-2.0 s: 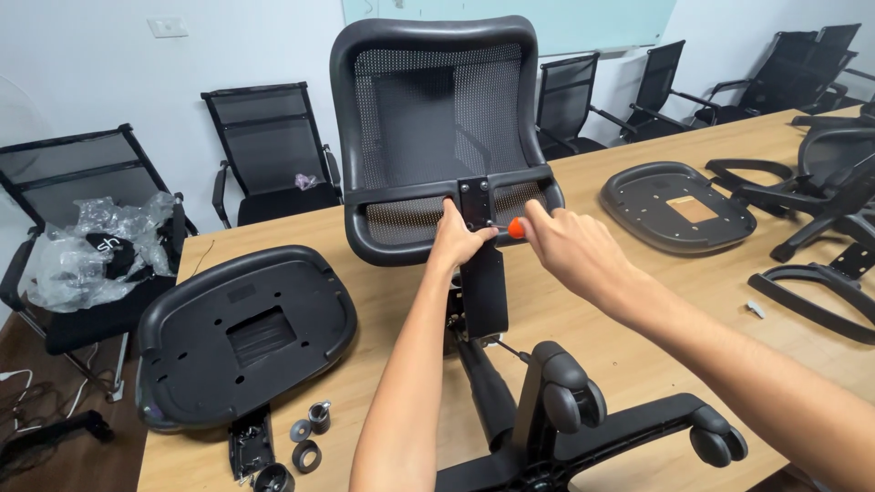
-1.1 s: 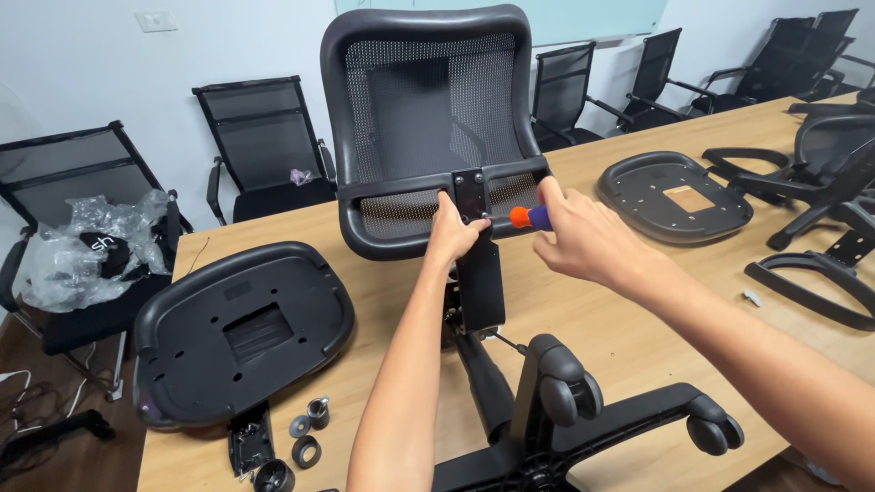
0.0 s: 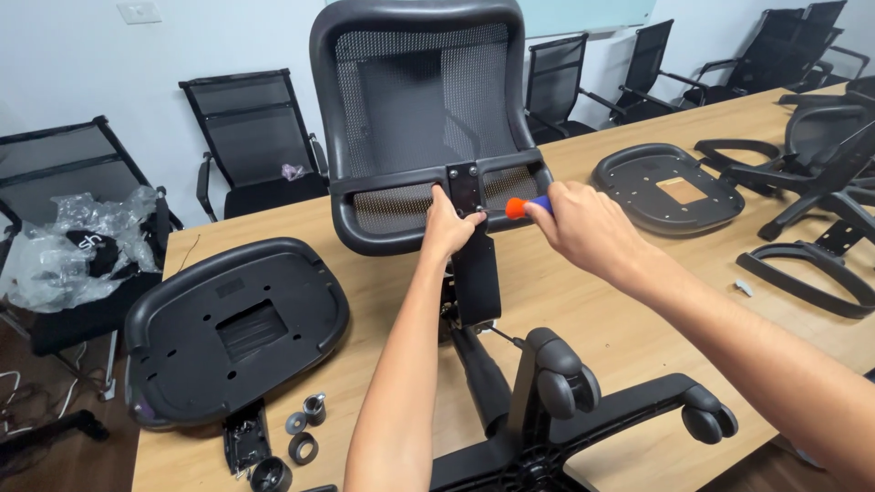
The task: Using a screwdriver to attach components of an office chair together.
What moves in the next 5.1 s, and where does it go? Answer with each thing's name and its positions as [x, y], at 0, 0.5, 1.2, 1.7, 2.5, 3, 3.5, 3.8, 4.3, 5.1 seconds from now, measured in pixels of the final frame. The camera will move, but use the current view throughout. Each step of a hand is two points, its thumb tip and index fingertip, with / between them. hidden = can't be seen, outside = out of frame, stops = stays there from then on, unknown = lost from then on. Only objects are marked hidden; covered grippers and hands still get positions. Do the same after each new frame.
orange and blue screwdriver: [520, 208] [517, 205] [513, 206] [520, 217] [514, 223] [517, 229] [506, 225] [510, 217] [513, 217] [500, 219]
right hand: [530, 208]/[557, 207] [525, 209]/[538, 198] [524, 207]/[524, 194] [530, 228]/[534, 190] [514, 216]/[537, 209] [526, 243]/[541, 228] [504, 230]/[519, 224] [523, 229]/[519, 215] [536, 229]/[533, 203] [511, 235]/[507, 216]

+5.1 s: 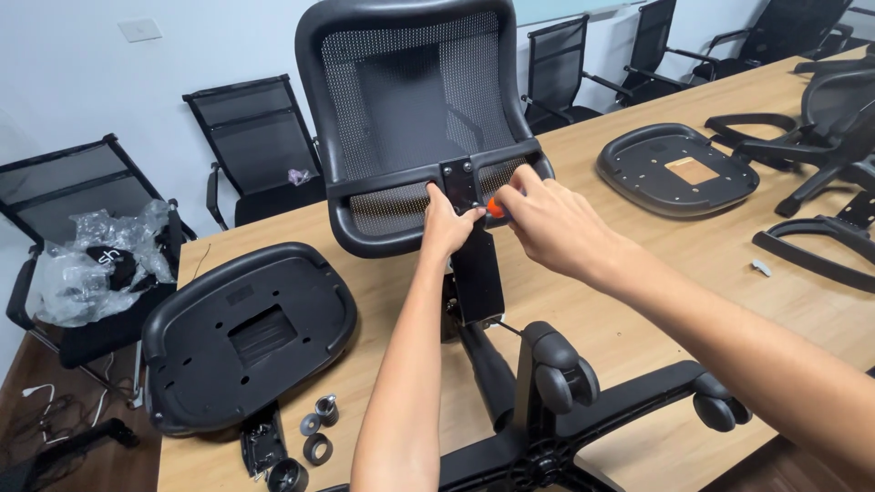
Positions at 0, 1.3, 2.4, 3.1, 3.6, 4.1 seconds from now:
orange and blue screwdriver: [498, 208] [510, 202] [510, 206] [512, 198] stops
right hand: [510, 223]/[505, 204] [519, 210]/[529, 187] [511, 197]/[536, 199] [519, 194]/[535, 183] [518, 177]/[542, 185] [515, 190]/[530, 185]

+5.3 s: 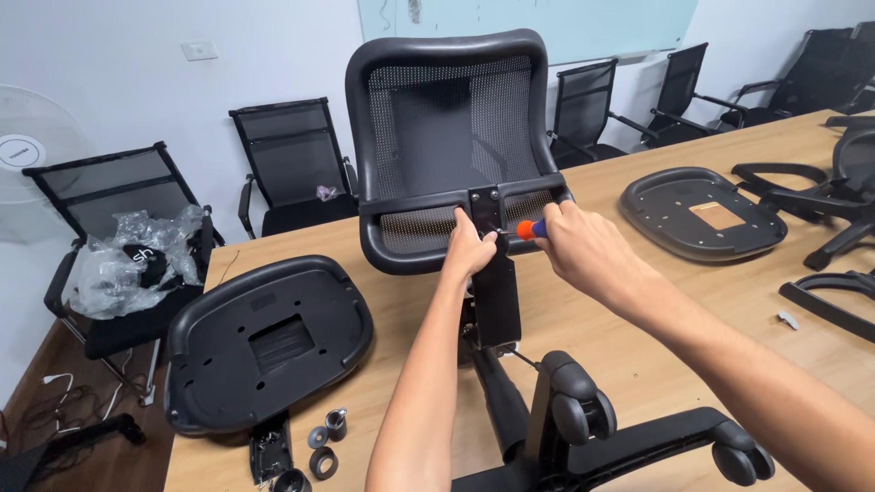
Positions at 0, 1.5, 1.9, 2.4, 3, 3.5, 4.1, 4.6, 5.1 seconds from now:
orange and blue screwdriver: [529, 230] [525, 238] [525, 242] [528, 244] [527, 243] [527, 211] [522, 212] [508, 207] [495, 209]
black mesh chair backrest: [454, 148] [451, 146] [449, 146] [451, 147] [451, 150] [438, 150] stops
left hand: [493, 234]/[455, 207] [496, 239]/[465, 219] [489, 235]/[456, 207] [482, 227]/[469, 206] [477, 211]/[468, 212] stops
right hand: [538, 239]/[555, 228] [529, 248]/[551, 251] [526, 252]/[550, 257] [529, 253]/[553, 258] [535, 254]/[558, 253] [535, 224]/[544, 214] [524, 220]/[535, 216] [512, 207]/[533, 218] [514, 219]/[523, 209]

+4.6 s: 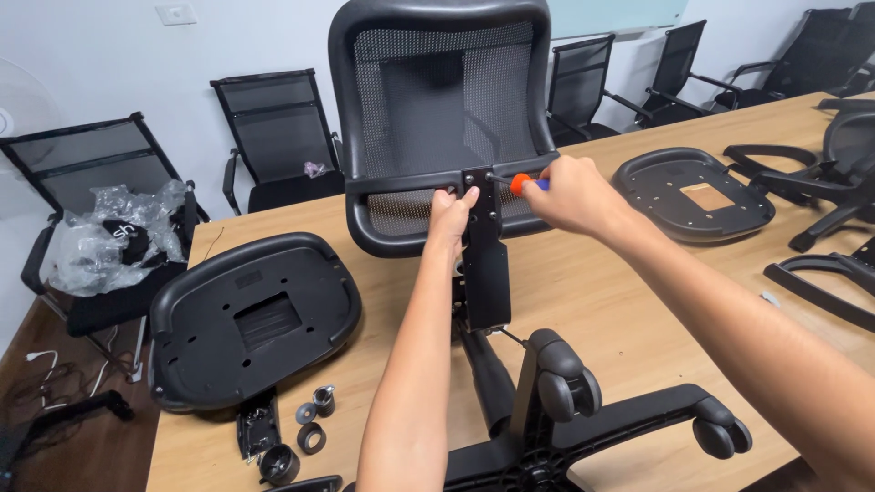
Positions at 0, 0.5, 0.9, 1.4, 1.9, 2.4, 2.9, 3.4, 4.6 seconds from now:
orange and blue screwdriver: [524, 184] [509, 187] [516, 180] [513, 182] [521, 168] [508, 174] [511, 168] [517, 169] [519, 169]
left hand: [477, 187]/[475, 182] [479, 187]/[479, 188] [481, 183]/[475, 184] [479, 182]/[465, 183] [476, 181]/[466, 183] [486, 179]/[467, 179] [484, 181]/[468, 179] [483, 181]/[465, 179] [489, 180]/[483, 165]
right hand: [528, 185]/[549, 197] [528, 197]/[538, 188] [515, 197]/[546, 187] [520, 189]/[538, 168] [527, 179]/[549, 164] [519, 191]/[522, 170] [520, 184]/[509, 152] [512, 185]/[520, 147] [527, 162]/[546, 145]

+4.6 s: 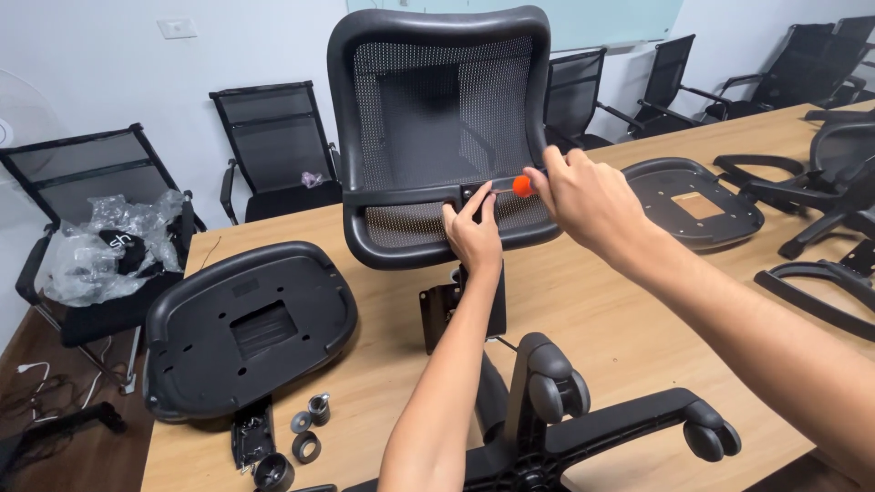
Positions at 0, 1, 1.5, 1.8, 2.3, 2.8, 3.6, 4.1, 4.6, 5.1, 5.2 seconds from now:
orange and blue screwdriver: [524, 186] [520, 191] [517, 185] [517, 189] [526, 183] [526, 183] [526, 179] [525, 182] [530, 179] [535, 187] [538, 197]
right hand: [532, 179]/[550, 163] [529, 199]/[540, 174] [524, 191]/[539, 167] [526, 200]/[524, 164] [522, 196]/[533, 159] [522, 190]/[533, 151] [542, 190]/[532, 161] [539, 195]/[532, 164] [532, 192]/[537, 158] [541, 183]/[554, 158] [549, 180]/[563, 165]

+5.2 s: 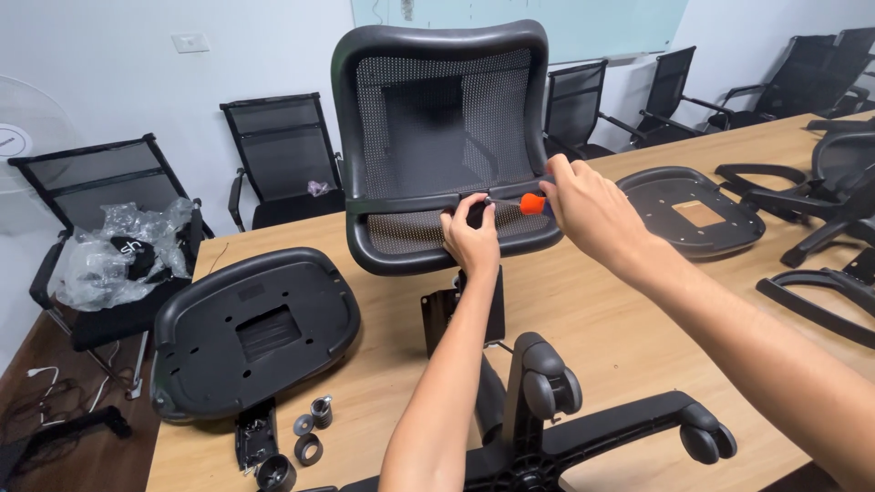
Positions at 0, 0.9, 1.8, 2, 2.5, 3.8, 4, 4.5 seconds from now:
orange and blue screwdriver: [533, 204] [520, 193] [520, 190] [528, 195] [527, 193] [536, 188] [537, 189] [546, 198]
left hand: [492, 206]/[484, 198] [492, 204]/[483, 195] [493, 204]/[484, 197] [493, 204]/[486, 198] [496, 204]/[487, 193] [501, 214]/[498, 191] [499, 213]/[500, 197] [506, 225]/[496, 208]
right hand: [545, 187]/[558, 173] [520, 214]/[524, 176] [530, 201]/[524, 175] [534, 204]/[540, 174] [529, 206]/[532, 160] [546, 183]/[549, 167] [559, 195]/[550, 177] [559, 199]/[565, 176]

